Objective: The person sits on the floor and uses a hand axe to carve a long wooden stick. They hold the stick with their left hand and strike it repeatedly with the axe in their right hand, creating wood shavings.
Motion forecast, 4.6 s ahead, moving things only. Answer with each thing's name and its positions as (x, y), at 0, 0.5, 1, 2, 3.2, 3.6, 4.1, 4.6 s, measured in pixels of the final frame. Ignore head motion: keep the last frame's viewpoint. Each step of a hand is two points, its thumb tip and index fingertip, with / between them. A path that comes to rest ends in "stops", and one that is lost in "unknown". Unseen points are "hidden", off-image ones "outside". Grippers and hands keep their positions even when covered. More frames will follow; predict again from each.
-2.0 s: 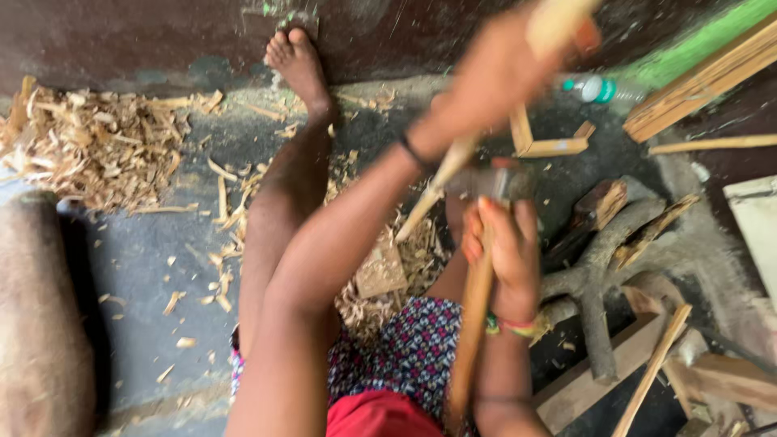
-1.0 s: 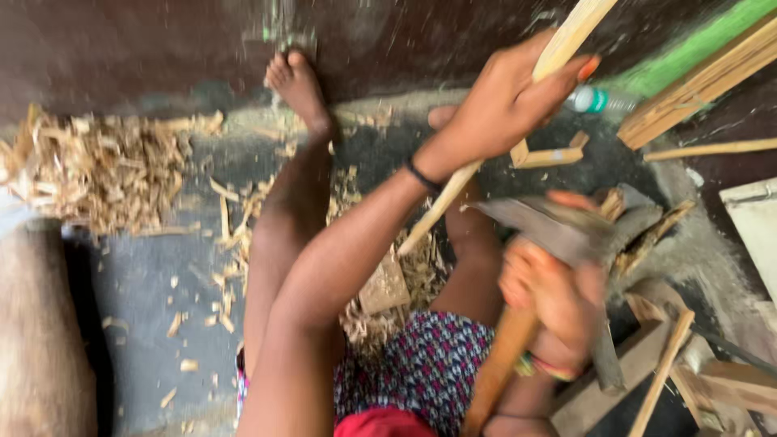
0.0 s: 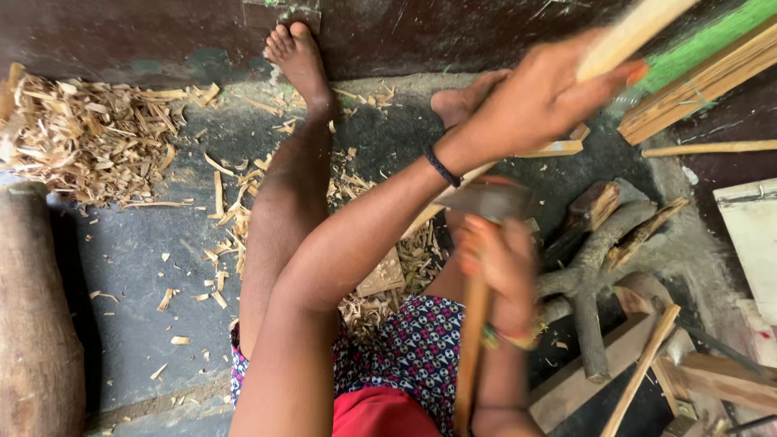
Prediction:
long pale wooden stick: (516, 143) (515, 139) (499, 130) (492, 121) (511, 129) (498, 126) (498, 126) (488, 109)
hand axe with wooden handle: (480, 277) (575, 291) (485, 286) (549, 284) (538, 281) (469, 274) (502, 283) (539, 272)
left hand: (627, 80)/(642, 44) (612, 80)/(626, 42) (594, 56)/(612, 25) (589, 25)/outside (610, 59)/(625, 22) (588, 40)/outside (607, 34)/outside (578, 3)/outside
right hand: (481, 216)/(493, 185) (586, 264)/(619, 218) (482, 227)/(496, 193) (559, 244)/(589, 191) (547, 231)/(581, 183) (465, 211)/(473, 181) (485, 216)/(495, 195) (551, 221)/(578, 181)

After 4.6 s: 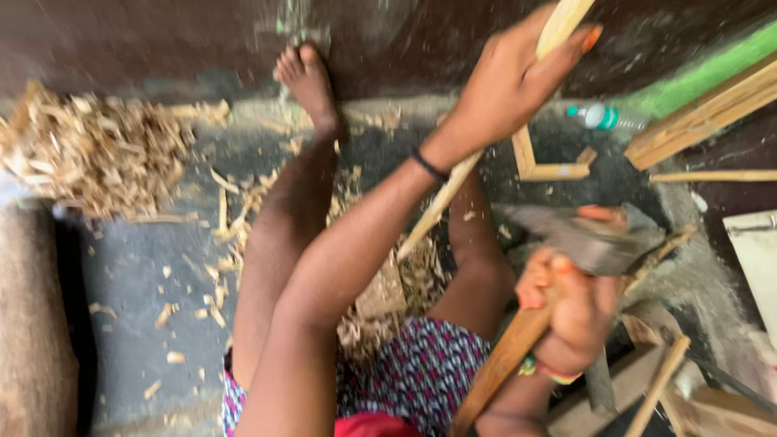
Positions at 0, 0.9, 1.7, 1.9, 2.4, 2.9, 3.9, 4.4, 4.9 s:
long pale wooden stick: (492, 138) (492, 144) (473, 145) (470, 149) (482, 138) (470, 136) (482, 137) (487, 151) (494, 139)
hand axe with wooden handle: (540, 306) (485, 301) (449, 296) (474, 297) (508, 303) (525, 284) (480, 265) (466, 283) (563, 304)
left hand: (585, 38)/(585, 9) (591, 48)/(598, 32) (566, 38)/(578, 30) (574, 35)/(556, 35) (556, 63)/(553, 54) (536, 54)/(539, 39) (551, 61)/(554, 48) (561, 85)/(577, 56) (564, 77)/(576, 46)
right hand: (554, 255)/(582, 214) (481, 243)/(497, 207) (440, 229)/(441, 220) (479, 246)/(491, 215) (510, 249)/(521, 218) (539, 231)/(551, 190) (472, 206)/(478, 177) (462, 229)/(462, 217) (589, 272)/(618, 222)

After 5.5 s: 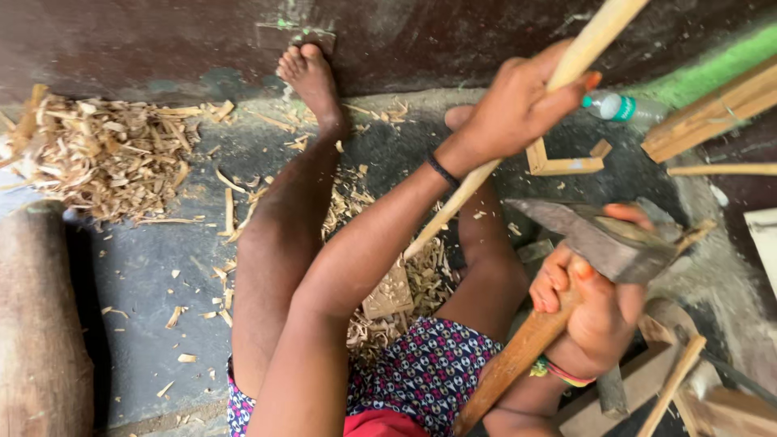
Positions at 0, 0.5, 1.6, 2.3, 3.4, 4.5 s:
long pale wooden stick: (507, 143) (480, 156) (488, 145) (490, 143) (483, 140) (467, 116)
hand axe with wooden handle: (561, 303) (476, 298) (485, 295) (479, 294) (525, 304) (465, 346)
left hand: (583, 86)/(593, 57) (554, 79)/(555, 63) (561, 65)/(568, 32) (560, 67)/(566, 32) (548, 65)/(552, 31) (486, 49)/(476, 57)
right hand: (575, 262)/(607, 216) (470, 243)/(474, 223) (481, 235)/(497, 204) (469, 234)/(482, 201) (535, 241)/(557, 199) (455, 301)/(458, 291)

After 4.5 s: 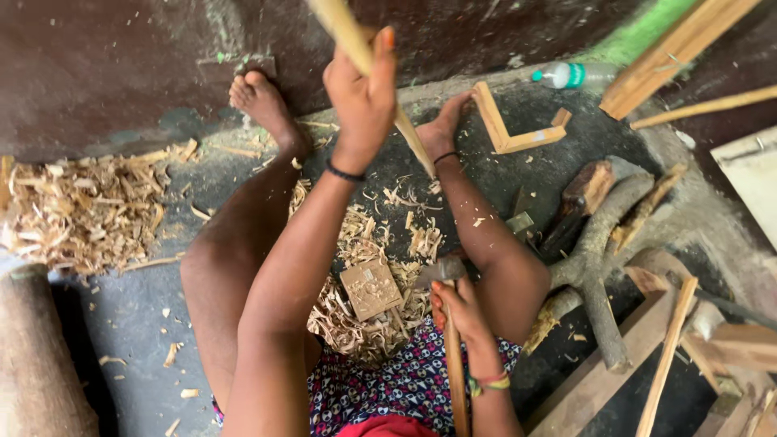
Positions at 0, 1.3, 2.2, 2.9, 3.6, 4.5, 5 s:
long pale wooden stick: (388, 100) (367, 216) (342, 188) (364, 205) (367, 219) (306, 190) (361, 131)
hand axe with wooden handle: (452, 325) (407, 322) stops
left hand: (389, 35)/(383, 44) (397, 229)/(367, 209) (346, 197)/(332, 165) (382, 226)/(371, 207) (378, 238)/(367, 213) (303, 193)/(331, 175) (375, 92)/(379, 99)
right hand: (435, 284)/(437, 273) (380, 277)/(382, 270) (374, 277)/(379, 274) (375, 276)/(378, 276) (375, 278)/(374, 271) (372, 279)/(378, 280) (373, 281)/(379, 273)

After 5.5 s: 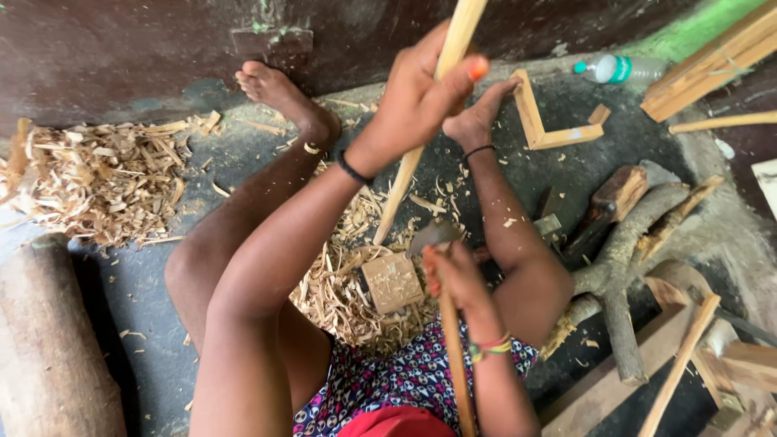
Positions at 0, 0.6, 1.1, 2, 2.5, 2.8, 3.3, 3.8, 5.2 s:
long pale wooden stick: (422, 129) (430, 134) (455, 146) (466, 147) (479, 152) (472, 140) (485, 135) (518, 156) (532, 150)
hand axe with wooden handle: (447, 303) (482, 266) (504, 276) (461, 290) (559, 291) (460, 294) (524, 288) (560, 295) (574, 323)
left hand: (473, 61)/(473, 43) (475, 45)/(480, 36) (515, 56)/(517, 42) (534, 57)/(534, 44) (547, 74)/(541, 63) (533, 57)/(531, 42) (542, 71)/(538, 75) (578, 119)/(572, 113) (582, 128)/(579, 119)
right hand: (423, 248)/(424, 246) (468, 212)/(477, 169) (496, 227)/(506, 187) (447, 237)/(449, 220) (560, 241)/(582, 196) (439, 239)/(443, 227) (526, 226)/(531, 189) (565, 236)/(581, 187) (587, 263)/(605, 205)

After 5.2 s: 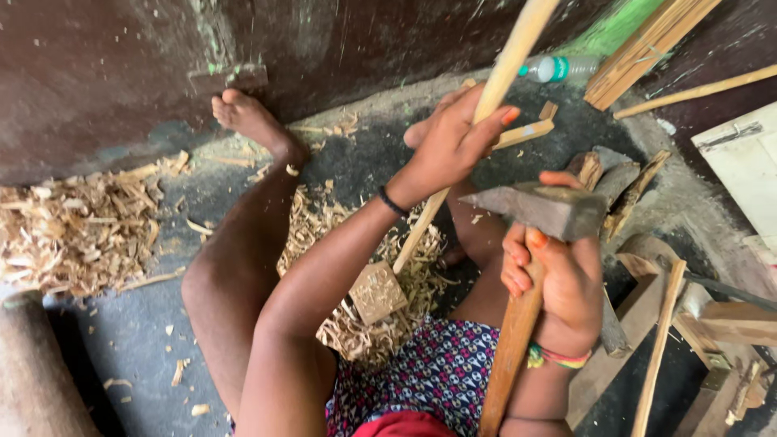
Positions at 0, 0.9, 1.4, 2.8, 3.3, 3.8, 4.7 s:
long pale wooden stick: (474, 141) (468, 151) (470, 153) (481, 155) (492, 160) (498, 156) (469, 136)
hand axe with wooden handle: (531, 289) (473, 293) (503, 279) (498, 292) (524, 293) (561, 302) (468, 296)
left hand: (511, 115)/(509, 109) (504, 119)/(499, 128) (504, 112)/(507, 111) (515, 130)/(516, 132) (527, 141)/(536, 133) (520, 151)/(526, 128) (497, 130)/(494, 121)
right hand: (531, 231)/(541, 179) (456, 236)/(456, 210) (492, 216)/(495, 178) (488, 225)/(492, 185) (517, 231)/(525, 183) (557, 235)/(563, 183) (453, 241)/(456, 244)

